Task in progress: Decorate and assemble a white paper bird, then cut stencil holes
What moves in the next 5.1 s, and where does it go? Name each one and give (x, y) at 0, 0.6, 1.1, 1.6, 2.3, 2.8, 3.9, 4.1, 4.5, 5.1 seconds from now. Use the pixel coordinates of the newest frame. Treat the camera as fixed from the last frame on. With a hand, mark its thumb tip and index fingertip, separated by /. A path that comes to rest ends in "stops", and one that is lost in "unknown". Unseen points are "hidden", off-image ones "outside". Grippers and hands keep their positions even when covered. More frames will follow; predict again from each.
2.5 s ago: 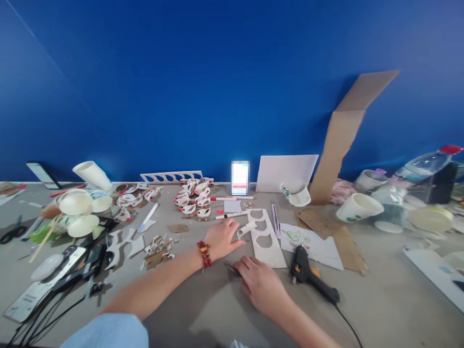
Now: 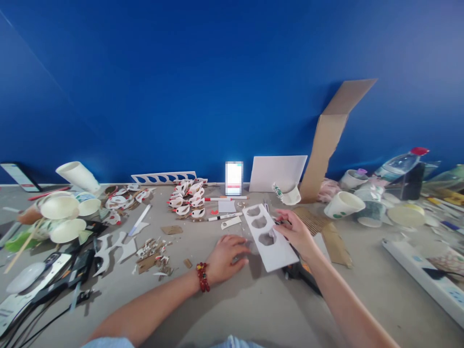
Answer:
white stencil board with three bird-shaped holes: (268, 238) (236, 236) (220, 243) (220, 257) (217, 256) (219, 256) (221, 268) (228, 264) (225, 258) (231, 244)
lavender utility knife: (267, 219) (267, 219) (267, 219) (267, 219) (273, 218) (265, 226) (265, 233) (270, 233) (268, 237) (253, 244)
left hand: (247, 260)/(252, 254) (230, 242)/(232, 243) (213, 249)/(215, 248) (212, 265)/(208, 247) (209, 263)/(201, 233) (208, 265)/(210, 238) (212, 275)/(214, 259) (220, 270)/(221, 255) (218, 263)/(221, 250) (221, 249)/(224, 237)
right hand: (276, 225)/(276, 212) (253, 240)/(253, 228) (239, 266)/(237, 254) (270, 231)/(270, 230) (275, 211)/(270, 207) (270, 233)/(269, 224) (262, 230)/(266, 234) (266, 231)/(269, 235) (265, 236)/(261, 233) (246, 247)/(247, 234)

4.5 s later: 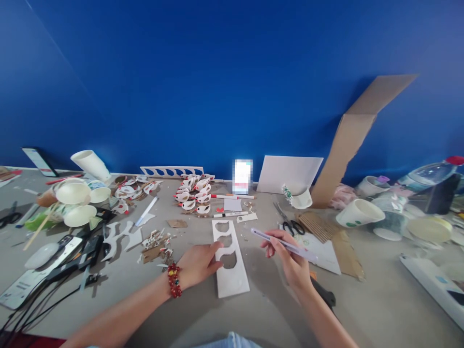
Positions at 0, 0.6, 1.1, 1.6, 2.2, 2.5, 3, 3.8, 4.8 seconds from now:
white stencil board with three bird-shaped holes: (229, 257) (236, 244) (277, 226) (278, 232) (260, 235) (273, 241) (267, 248) (231, 259) (227, 262)
lavender utility knife: (285, 246) (267, 250) (308, 240) (314, 246) (288, 247) (303, 253) (299, 260) (257, 264) (251, 269)
left hand: (222, 261)/(224, 248) (226, 248)/(229, 236) (281, 343)/(283, 287) (234, 284)/(236, 243) (241, 316)/(249, 267) (216, 269)/(212, 232) (215, 274)/(217, 238) (211, 245)/(208, 225) (215, 243)/(211, 219)
right hand: (273, 239)/(268, 235) (252, 248)/(253, 235) (289, 229)/(294, 219) (290, 235)/(294, 224) (273, 239)/(275, 227) (285, 244)/(288, 232) (278, 249)/(280, 237) (245, 259)/(244, 248) (238, 263)/(234, 259)

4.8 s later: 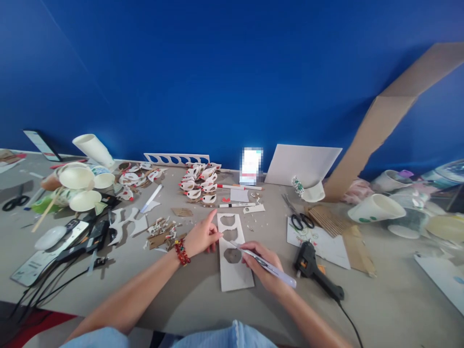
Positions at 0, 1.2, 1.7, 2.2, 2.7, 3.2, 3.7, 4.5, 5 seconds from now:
white stencil board with three bird-shaped holes: (233, 252) (231, 238) (230, 235) (230, 232) (227, 236) (232, 232) (233, 228) (232, 220) (233, 220)
lavender utility knife: (267, 266) (277, 279) (269, 284) (268, 290) (268, 282) (275, 271) stops
left hand: (222, 234)/(217, 210) (225, 267)/(228, 244) (226, 267)/(227, 242) (227, 263)/(226, 242) (224, 260)/(224, 250) (223, 259)/(226, 247) (225, 252)/(221, 260) (221, 242)/(218, 249) (222, 242)/(219, 249)
right hand: (246, 254)/(241, 250) (247, 265)/(244, 267) (243, 266)/(240, 268) (242, 275)/(238, 276) (251, 261)/(243, 256) (251, 250)/(253, 243) (251, 247)/(254, 242) (248, 247)/(251, 238) (249, 248)/(251, 237)

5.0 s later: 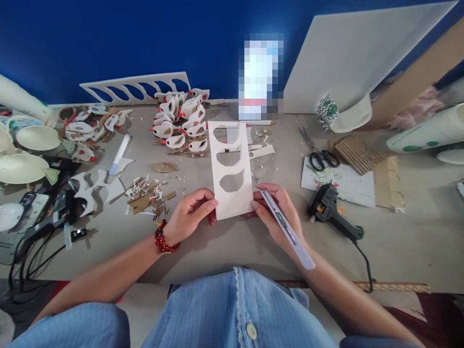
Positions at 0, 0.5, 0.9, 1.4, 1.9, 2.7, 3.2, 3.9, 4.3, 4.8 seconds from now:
white stencil board with three bird-shaped holes: (231, 170) (232, 171) (232, 172) (231, 172) (228, 175) (229, 181) (236, 189) stops
lavender utility knife: (286, 229) (293, 229) (292, 230) (292, 230) (293, 228) (289, 228) (283, 230) (297, 260) (289, 263) (287, 262)
left hand: (217, 201)/(214, 208) (214, 199)/(211, 207) (214, 200)/(214, 208) (214, 200)/(215, 211) (216, 206)/(216, 215) (211, 205)/(205, 209) (229, 231)/(233, 219) (233, 226)/(236, 214) stops
right hand: (255, 204)/(258, 189) (257, 204)/(261, 190) (258, 205)/(261, 190) (258, 205)/(261, 190) (257, 206)/(260, 190) (258, 204)/(260, 191) (262, 203)/(258, 192) (254, 236)/(252, 236) (255, 234)/(248, 234) (253, 233)/(245, 234)

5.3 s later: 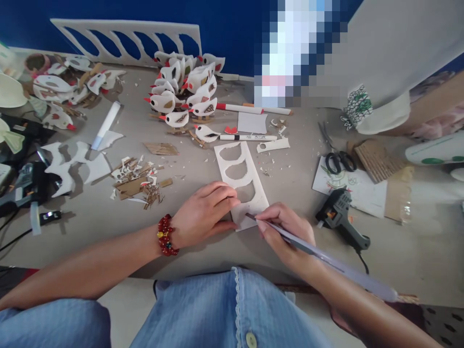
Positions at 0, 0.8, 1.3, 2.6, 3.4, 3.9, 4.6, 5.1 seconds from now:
lavender utility knife: (316, 253) (301, 262) (299, 265) (295, 270) (299, 272) (297, 270) (298, 271) (308, 247)
left hand: (240, 226)/(241, 209) (241, 226)/(241, 207) (241, 226)/(241, 208) (241, 226)/(241, 207) (241, 227)/(241, 207) (241, 228)/(241, 208) (241, 229)/(241, 208) (244, 242)/(242, 209)
right hand: (263, 225)/(260, 225) (258, 227)/(254, 233) (257, 227)/(252, 233) (255, 229)/(253, 237) (257, 230)/(253, 238) (257, 231)/(255, 238) (257, 231)/(254, 240) (263, 219)/(261, 216)

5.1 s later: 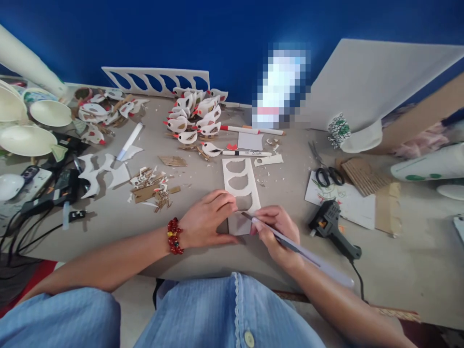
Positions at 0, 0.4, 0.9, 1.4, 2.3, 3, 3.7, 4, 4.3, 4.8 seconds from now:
lavender utility knife: (296, 247) (294, 220) (284, 227) (278, 250) (279, 253) (278, 257) (276, 259) (280, 258) (271, 259) (284, 257)
left hand: (241, 243)/(240, 214) (233, 240)/(235, 211) (232, 241)/(232, 211) (232, 241)/(231, 211) (233, 242)/(232, 214) (235, 238)/(232, 218) (233, 237)/(232, 217) stops
right hand: (258, 223)/(256, 220) (257, 220)/(255, 214) (243, 224)/(243, 224) (244, 231)/(239, 232) (245, 233)/(239, 235) (242, 237)/(233, 235) (240, 235)/(234, 237) (243, 236)/(235, 236) (238, 234)/(232, 237) (245, 236)/(236, 237)

